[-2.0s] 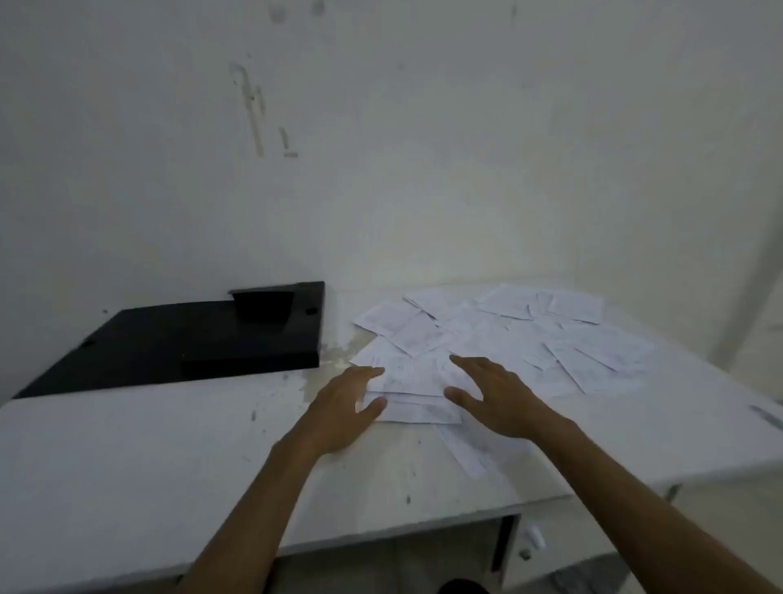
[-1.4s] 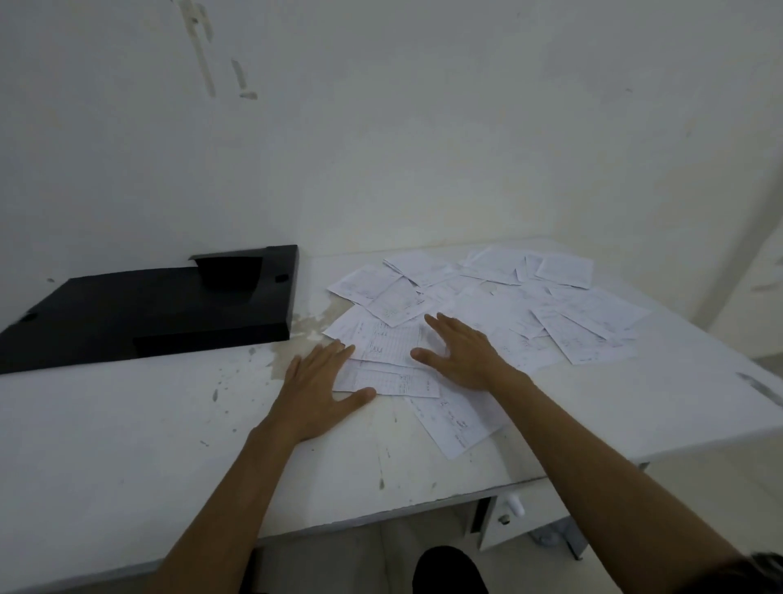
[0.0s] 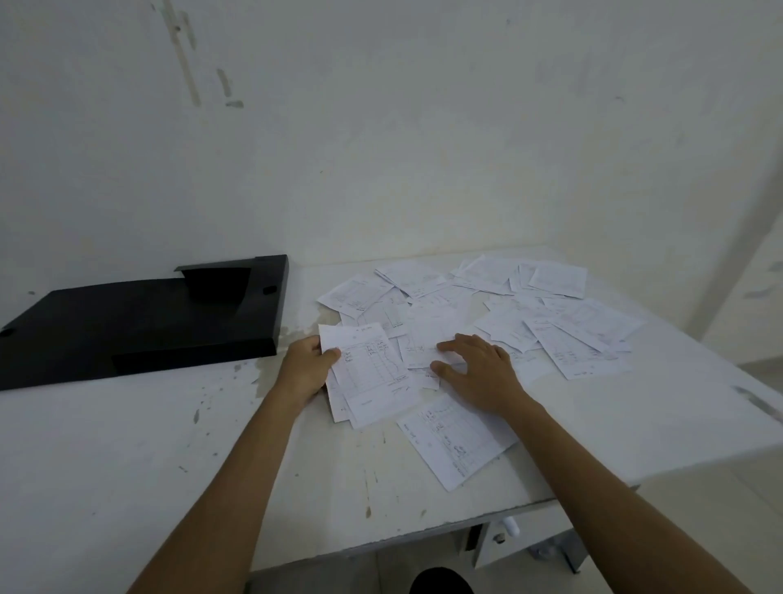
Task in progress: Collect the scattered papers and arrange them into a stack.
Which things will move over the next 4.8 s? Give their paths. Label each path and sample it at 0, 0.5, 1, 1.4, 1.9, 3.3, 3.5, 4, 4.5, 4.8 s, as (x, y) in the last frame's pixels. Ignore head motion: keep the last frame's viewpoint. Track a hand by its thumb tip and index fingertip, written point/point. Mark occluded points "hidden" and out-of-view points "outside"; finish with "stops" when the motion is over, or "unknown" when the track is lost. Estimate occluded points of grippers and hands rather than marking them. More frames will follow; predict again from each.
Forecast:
stack of white paper receipts: (367, 372) (359, 372) (367, 358) (394, 366) (398, 371) (416, 314) (409, 311) (413, 302) (402, 312) (375, 338)
left hand: (335, 353)/(339, 345) (350, 348)/(346, 343) (361, 333)/(359, 333) (392, 337)/(379, 329) (392, 341)/(383, 333) (402, 292)/(393, 303) (403, 294)/(404, 297) (368, 280)/(385, 288) (396, 284)/(396, 290) (373, 322)/(372, 325)
right hand: (435, 362)/(439, 345) (411, 363)/(418, 333) (423, 357)/(427, 328) (434, 341)/(459, 313) (423, 348)/(448, 319) (426, 297)/(422, 295) (415, 297)/(411, 290) (427, 293)/(423, 285) (415, 291)/(410, 289) (449, 313)/(453, 318)

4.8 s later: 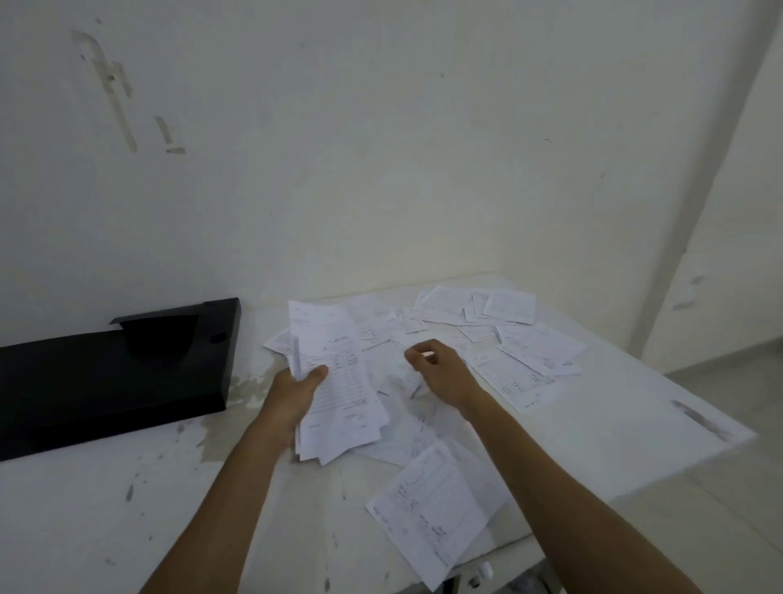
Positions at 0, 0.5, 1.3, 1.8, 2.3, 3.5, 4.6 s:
stack of white paper receipts: (332, 383) (324, 387) (357, 363) (402, 363) (426, 368) (399, 370) (385, 337)
small bunch of white receipts: (529, 365) (529, 365) (529, 365) (529, 365) (529, 365) (498, 378) (447, 300)
left hand: (328, 367)/(328, 369) (321, 371)/(318, 370) (353, 344)/(357, 346) (403, 337)/(400, 336) (426, 340)/(423, 341) (393, 346)/(391, 346) (382, 318)/(382, 315)
right hand: (406, 351)/(410, 355) (402, 361)/(446, 349) (413, 336)/(409, 318) (435, 315)/(418, 320) (460, 328)/(458, 328) (494, 369)/(540, 355) (439, 315)/(432, 297)

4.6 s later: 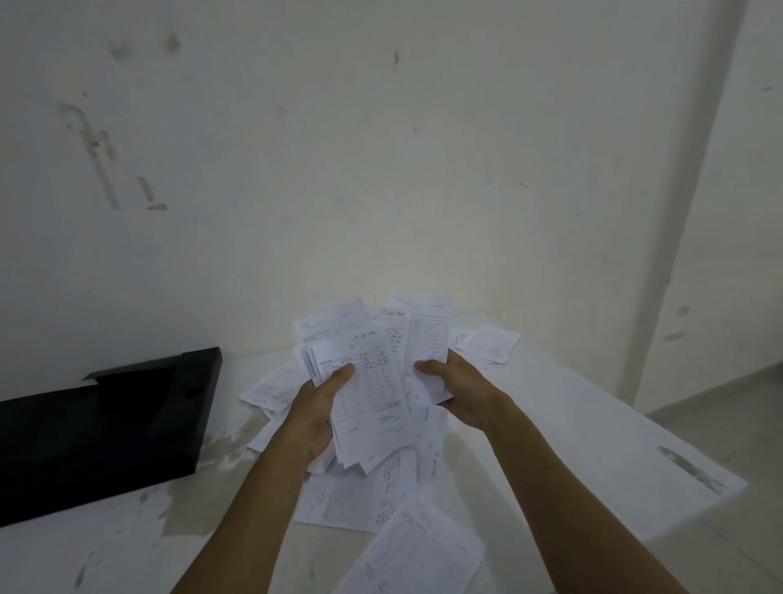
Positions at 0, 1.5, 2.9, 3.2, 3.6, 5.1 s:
stack of white paper receipts: (361, 389) (284, 416) (311, 422) (292, 460) (250, 471) (266, 458)
white paper receipt: (414, 554) (414, 554) (414, 554) (414, 554) (371, 499) (392, 487)
left hand: (356, 370)/(358, 366) (276, 393)/(269, 393) (300, 404)/(295, 388) (280, 444)/(274, 430) (235, 455)/(231, 443) (249, 441)/(247, 428)
right hand: (415, 365)/(409, 345) (389, 365)/(385, 374) (356, 374)/(373, 358) (389, 549)/(376, 457) (367, 491)/(383, 441) (377, 472)/(413, 412)

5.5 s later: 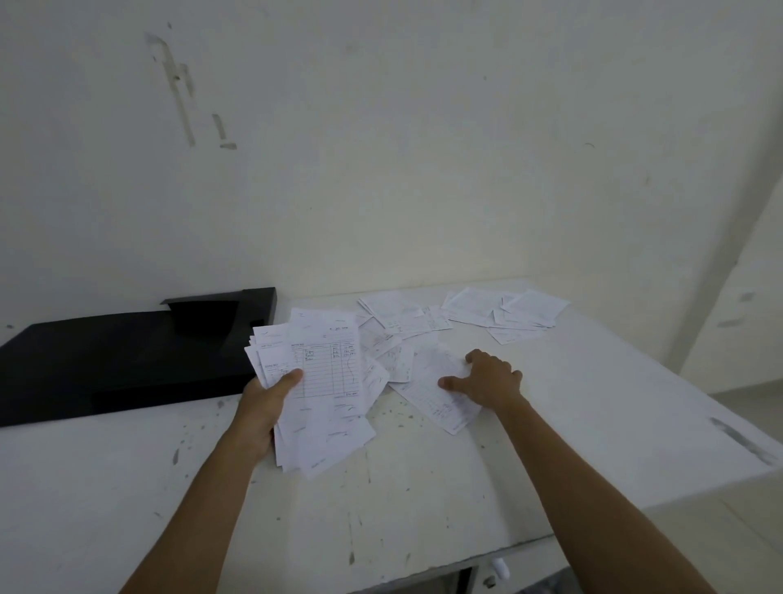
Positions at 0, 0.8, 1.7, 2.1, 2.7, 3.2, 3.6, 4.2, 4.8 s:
stack of white paper receipts: (318, 389) (347, 375) (337, 358) (324, 362) (326, 362) (323, 360) (322, 357) (354, 323) (382, 338)
white paper receipt: (440, 389) (441, 338) hidden hidden hidden hidden hidden hidden hidden
left hand: (302, 373)/(300, 365) (336, 353)/(336, 344) (330, 337)/(328, 332) (310, 340)/(307, 338) (314, 341)/(311, 335) (312, 341)/(309, 340) (312, 336)/(309, 336) (343, 297)/(340, 299) (345, 299)/(351, 312)
right hand: (438, 378)/(470, 365) (455, 329)/(460, 330) (355, 331)/(345, 322) (394, 317)/(409, 306) (370, 326)/(401, 308) (370, 337)/(394, 313) (379, 314)/(382, 320) (399, 276)/(378, 282) (394, 314)/(391, 305)

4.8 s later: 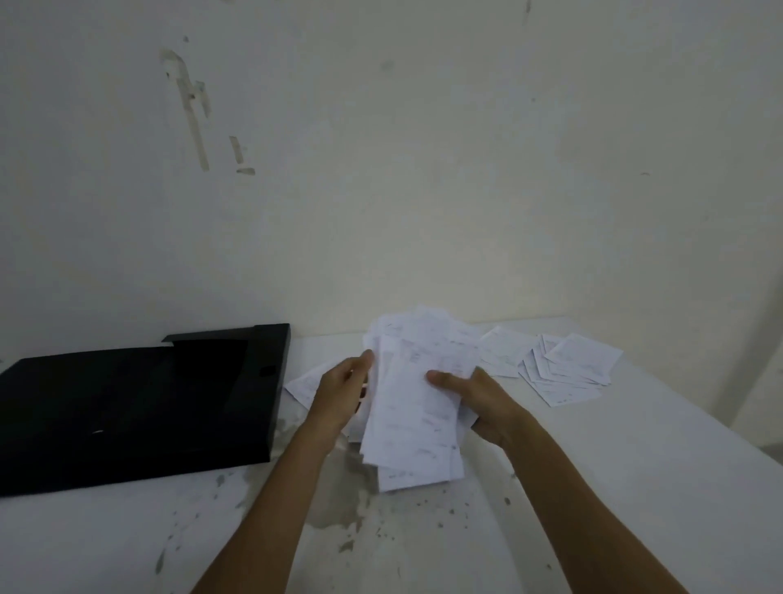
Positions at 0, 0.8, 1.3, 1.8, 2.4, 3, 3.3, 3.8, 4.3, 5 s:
stack of white paper receipts: (414, 402) (521, 417) (514, 414) (517, 408) (457, 396) (429, 387) (436, 412) (433, 410) (338, 388) (314, 393)
small bunch of white receipts: (321, 386) (399, 406) (415, 414) (415, 413) (374, 357) (380, 355) hidden hidden hidden hidden
left hand: (371, 354)/(377, 368) (379, 380)/(353, 364) (421, 404)/(381, 362) (418, 406)/(390, 384) (379, 360)/(364, 347) (394, 343)/(407, 355) (404, 351)/(405, 359) (389, 337)/(390, 355) (322, 375)/(319, 366) (298, 378)/(295, 368)
right hand: (429, 374)/(424, 360) (535, 401)/(525, 389) (521, 399)/(510, 391) (530, 395)/(520, 388) (476, 383)/(463, 377) (457, 375)/(450, 361) (450, 385)/(442, 374) (444, 382)/(441, 371) (419, 370)/(429, 363) (412, 401)/(458, 384)

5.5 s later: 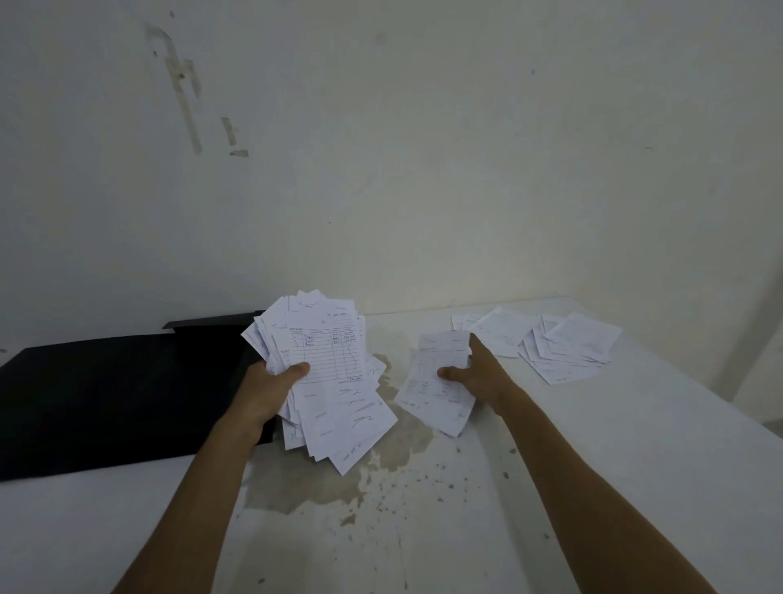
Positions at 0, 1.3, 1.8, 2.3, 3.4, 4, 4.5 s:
stack of white paper receipts: (324, 380) (454, 368) (458, 362) (451, 361) (416, 360) (420, 384) (406, 397)
fanned pile of white receipts: (570, 347) (570, 347) (557, 345) (541, 355) (560, 344) (442, 372) hidden
left hand: (309, 366)/(306, 356) (445, 357)/(439, 349) (448, 352)/(444, 348) (444, 353)/(440, 347) (408, 351)/(404, 343) (409, 359)/(408, 352) (393, 387)/(389, 375)
right hand: (437, 374)/(449, 343) (508, 332)/(532, 316) (562, 339)/(570, 339) (534, 348)/(582, 350) (561, 344)/(562, 335) (448, 362)/(453, 347) (498, 359)/(511, 358)

